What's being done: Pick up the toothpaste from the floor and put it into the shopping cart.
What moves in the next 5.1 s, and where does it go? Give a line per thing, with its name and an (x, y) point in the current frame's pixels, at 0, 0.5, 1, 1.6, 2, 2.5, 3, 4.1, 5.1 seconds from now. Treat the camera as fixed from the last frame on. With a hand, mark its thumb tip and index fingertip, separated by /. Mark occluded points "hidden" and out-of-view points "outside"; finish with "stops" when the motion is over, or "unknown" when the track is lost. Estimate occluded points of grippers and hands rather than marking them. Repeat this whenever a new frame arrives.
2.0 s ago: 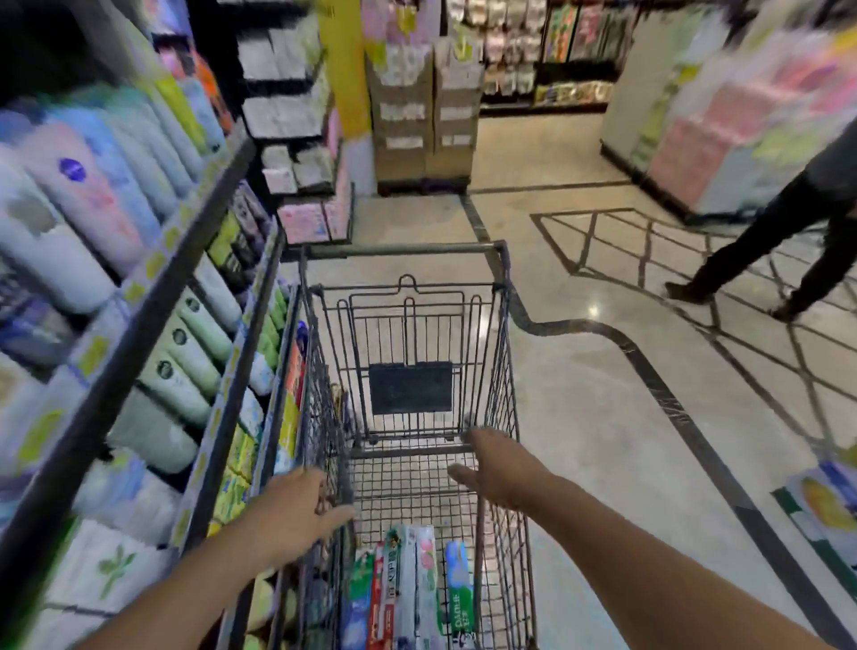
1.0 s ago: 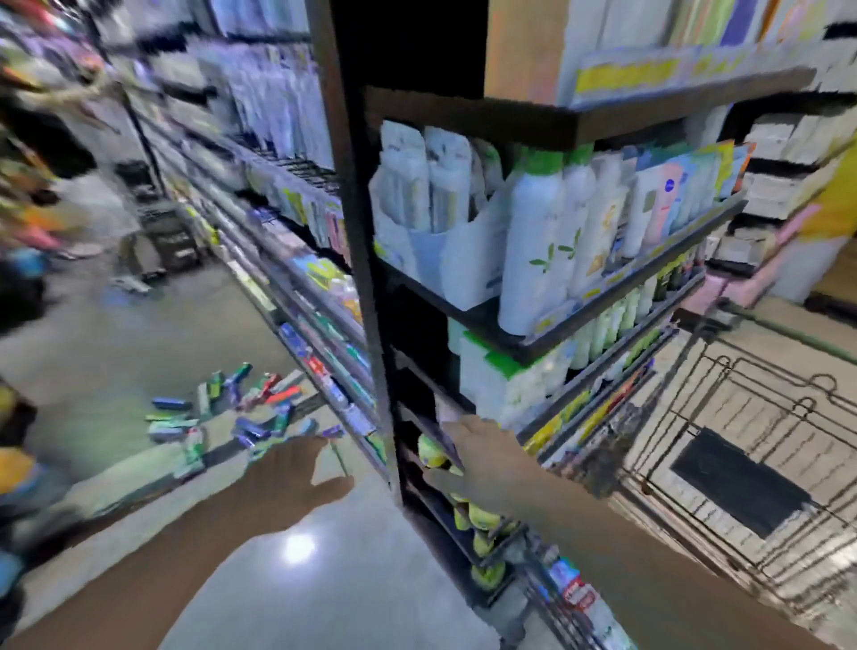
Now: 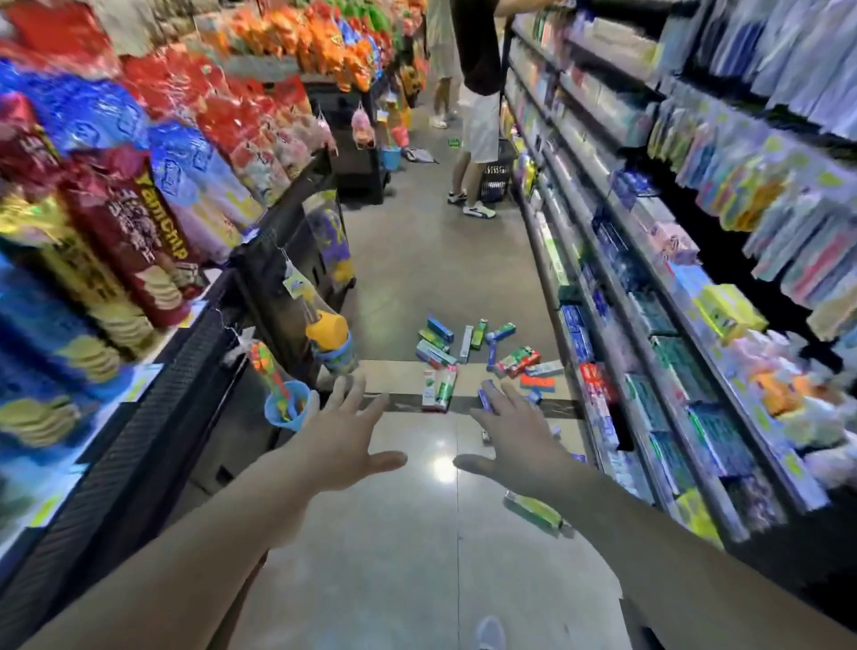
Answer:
white toothpaste box with red logo: (428, 389) (428, 389) (428, 389) (428, 389) (428, 389) (428, 389) (429, 388) (427, 304) (480, 182)
pink and green Darlie toothpaste box: (446, 387) (446, 387) (446, 387) (446, 387) (446, 387) (446, 387) (450, 386) (463, 316) (518, 201)
left hand: (406, 456)/(385, 389) (408, 310)/(384, 289) (403, 256)/(394, 237) (430, 271)/(420, 266) (435, 336)/(426, 328) (423, 371)/(417, 363) (428, 379)/(419, 376) (429, 304)/(426, 297) (483, 181)/(495, 169)
right hand: (456, 458)/(472, 405) (449, 334)/(460, 297) (440, 270)/(457, 252) (462, 279)/(478, 275) (453, 341)/(465, 340) (439, 381)/(455, 379) (443, 385)/(456, 384) (457, 319)/(466, 318) (508, 195)/(527, 202)

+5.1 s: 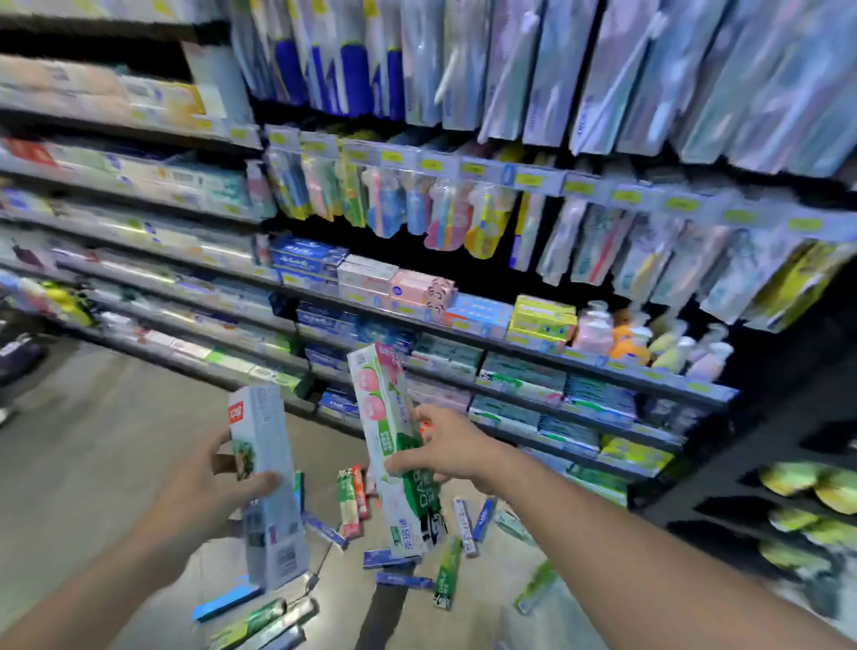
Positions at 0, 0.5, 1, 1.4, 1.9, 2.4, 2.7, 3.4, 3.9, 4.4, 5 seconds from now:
white toothpaste box with red logo: (268, 485) (621, 417) outside outside outside outside outside outside outside outside outside
pink and green Darlie toothpaste box: (395, 449) (768, 467) outside outside outside outside outside outside outside outside outside
left hand: (282, 483)/(266, 436) (619, 420)/(613, 381) outside outside outside outside outside outside outside outside outside
right hand: (382, 463)/(396, 431) (741, 471)/(761, 456) outside outside outside outside outside outside outside outside outside

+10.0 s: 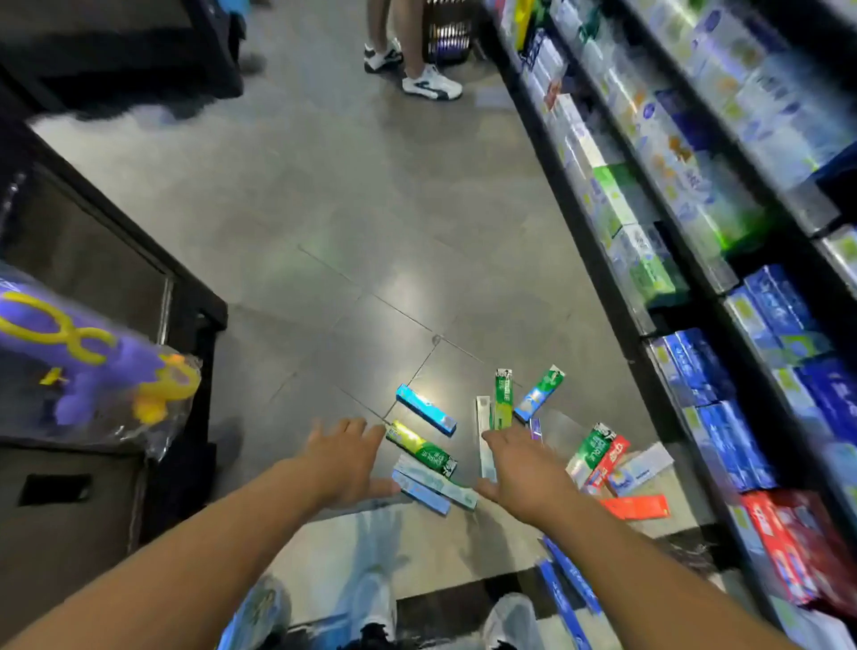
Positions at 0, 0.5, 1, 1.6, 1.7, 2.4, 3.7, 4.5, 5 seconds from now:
light blue and orange toothpaste box: (422, 492) (422, 492) (422, 492) (422, 492) (421, 495) (423, 454) hidden hidden hidden
pale green Darlie Bio toothpaste box: (437, 482) (437, 482) (420, 476) (459, 482) (468, 471) (498, 439) hidden hidden hidden
left hand: (404, 483)/(383, 422) (398, 485)/(393, 446) (399, 483)/(394, 447) (391, 494)/(390, 465) (402, 497)/(407, 469) (428, 463)/(426, 458) unknown
right hand: (474, 476)/(484, 436) (450, 492)/(450, 473) (443, 503)/(440, 473) (470, 507)/(469, 487) (476, 499)/(476, 480) (494, 468)/(497, 456) unknown

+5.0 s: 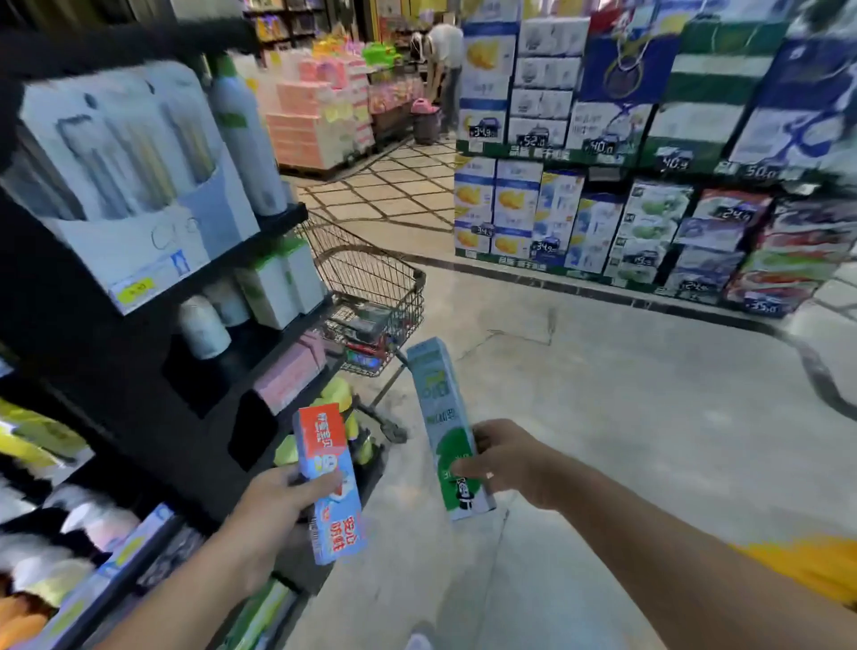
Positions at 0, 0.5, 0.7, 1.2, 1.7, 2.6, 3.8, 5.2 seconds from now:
light blue and orange toothpaste box: (329, 482) (393, 321) (420, 295) (417, 243) (359, 235) (360, 325) (353, 282) hidden
pale green Darlie Bio toothpaste box: (450, 428) (480, 306) (495, 281) (484, 227) (402, 221) (372, 321) (364, 267) hidden
left hand: (348, 483)/(347, 477) (398, 322)/(398, 323) (426, 293)/(424, 298) (421, 243)/(419, 246) (362, 234)/(358, 233) (361, 317)/(356, 320) (337, 262)/(333, 278) (444, 239)/(387, 287)
right hand: (455, 473)/(453, 457) (478, 329)/(477, 323) (493, 300)/(492, 298) (486, 242)/(485, 240) (408, 230)/(407, 230) (379, 319)/(381, 316) (351, 254)/(349, 259) (431, 226)/(383, 218)

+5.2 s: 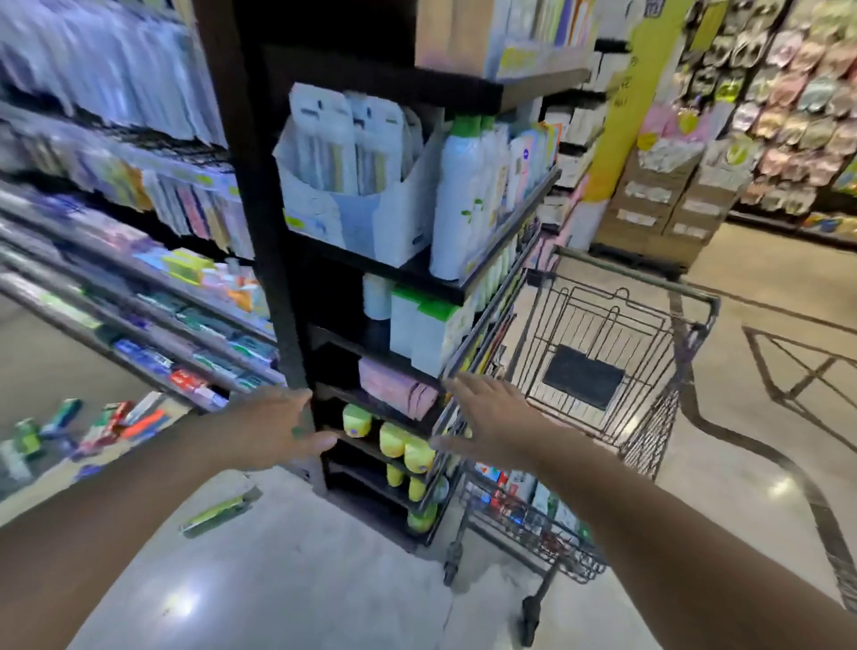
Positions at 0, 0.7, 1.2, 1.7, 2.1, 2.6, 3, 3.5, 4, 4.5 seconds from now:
left hand: (350, 442)/(315, 390) outside outside outside outside outside outside outside outside outside

